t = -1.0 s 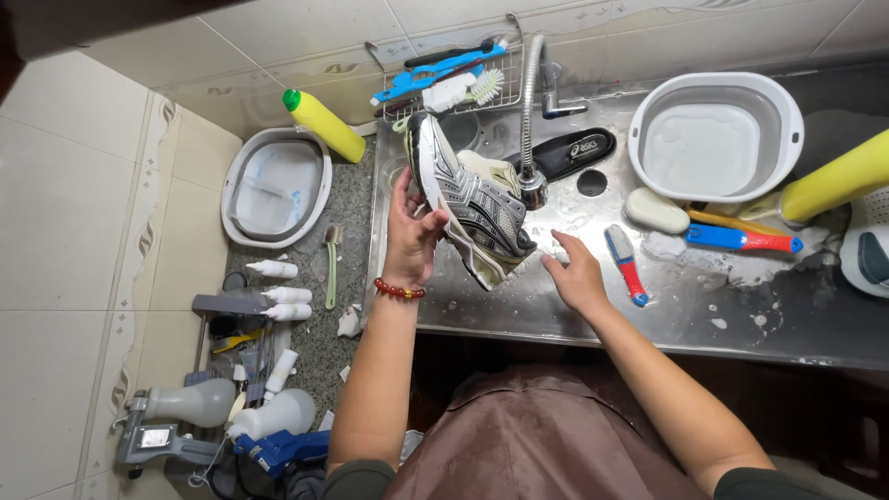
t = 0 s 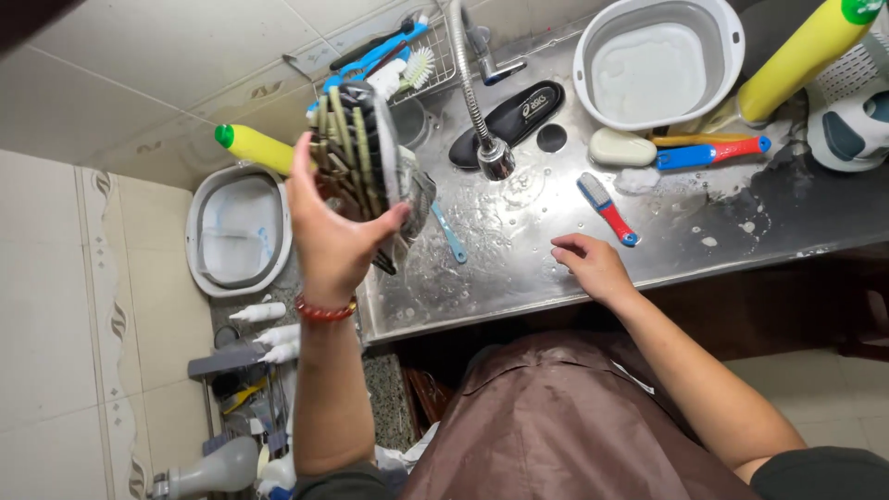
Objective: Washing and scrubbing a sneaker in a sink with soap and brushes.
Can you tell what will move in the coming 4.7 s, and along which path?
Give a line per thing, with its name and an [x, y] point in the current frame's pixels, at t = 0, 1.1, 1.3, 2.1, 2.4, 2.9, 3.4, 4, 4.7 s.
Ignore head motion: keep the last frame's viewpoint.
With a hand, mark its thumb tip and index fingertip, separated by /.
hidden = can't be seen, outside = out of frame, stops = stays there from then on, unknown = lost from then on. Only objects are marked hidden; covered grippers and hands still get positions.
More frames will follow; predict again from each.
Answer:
silver and cream mesh sneaker: [369, 169] [420, 173] [421, 170] [389, 195] [396, 197] [380, 196] [416, 254] [457, 316] [529, 300]
left hand: [411, 206]/[309, 132] [442, 218]/[384, 108] [445, 174]/[368, 92] [395, 174]/[369, 128] [389, 170]/[366, 132] [342, 195]/[326, 144] [410, 319]/[359, 264] [411, 361]/[374, 282] [453, 258]/[510, 247]
right hand: [555, 251]/[554, 241] [472, 183]/[457, 170] [465, 147]/[458, 144] [434, 170]/[443, 153] [432, 167]/[449, 159] [457, 200]/[455, 146] [522, 242]/[507, 214] [563, 274]/[547, 298] [622, 302]/[629, 333]

